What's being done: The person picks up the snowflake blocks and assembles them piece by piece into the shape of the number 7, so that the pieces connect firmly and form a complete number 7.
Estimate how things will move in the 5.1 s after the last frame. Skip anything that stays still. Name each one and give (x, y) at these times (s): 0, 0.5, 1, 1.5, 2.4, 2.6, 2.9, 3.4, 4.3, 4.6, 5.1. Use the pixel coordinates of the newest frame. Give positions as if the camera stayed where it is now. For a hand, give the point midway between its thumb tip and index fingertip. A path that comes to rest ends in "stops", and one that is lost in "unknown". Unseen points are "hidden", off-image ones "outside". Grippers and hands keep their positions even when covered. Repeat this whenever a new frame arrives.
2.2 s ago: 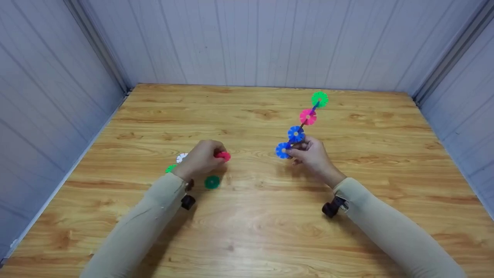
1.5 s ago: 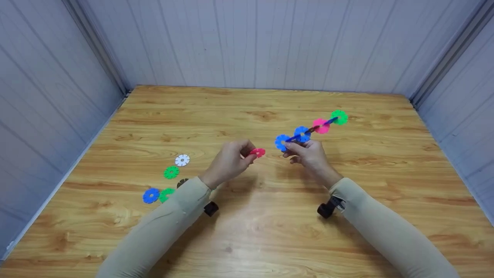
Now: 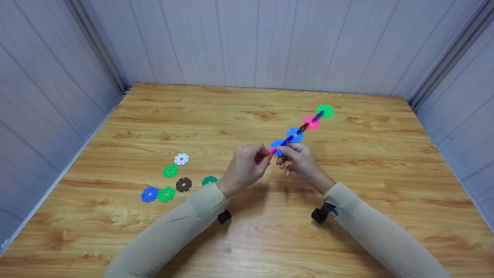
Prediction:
multicolored snowflake block chain: (303, 129) (307, 129) (308, 129) (306, 131) (303, 132) (308, 132) (312, 130) (313, 131) (313, 133) stops
dark green snowflake block: (210, 181) (210, 181) (210, 181) (216, 184) (243, 166) (256, 169) (270, 177) (266, 163) stops
left hand: (268, 156) (240, 159) (209, 178) (209, 184) (240, 166) (255, 170) (268, 175) (264, 158) stops

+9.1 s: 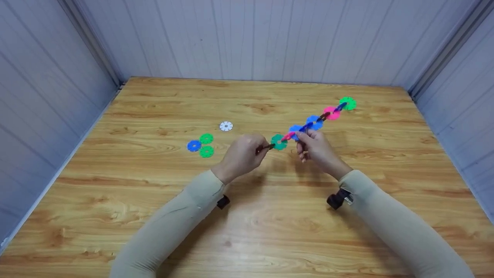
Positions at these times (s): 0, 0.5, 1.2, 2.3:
multicolored snowflake block chain: (323, 118) (322, 115) (320, 120) (322, 134)
pink snowflake block: (288, 137) (289, 141) (293, 150) (301, 169)
dark green snowflake block: (279, 142) (280, 147) (285, 157) (295, 178)
left hand: (265, 149) (268, 155) (273, 167) (287, 183)
right hand: (295, 135) (294, 136) (333, 104) (336, 108)

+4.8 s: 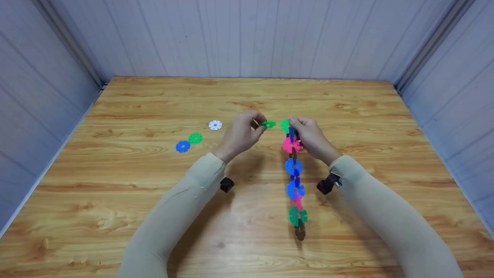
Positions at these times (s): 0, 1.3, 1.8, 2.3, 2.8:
left hand: (264, 125) (267, 126) (267, 131) (268, 132) (249, 126)

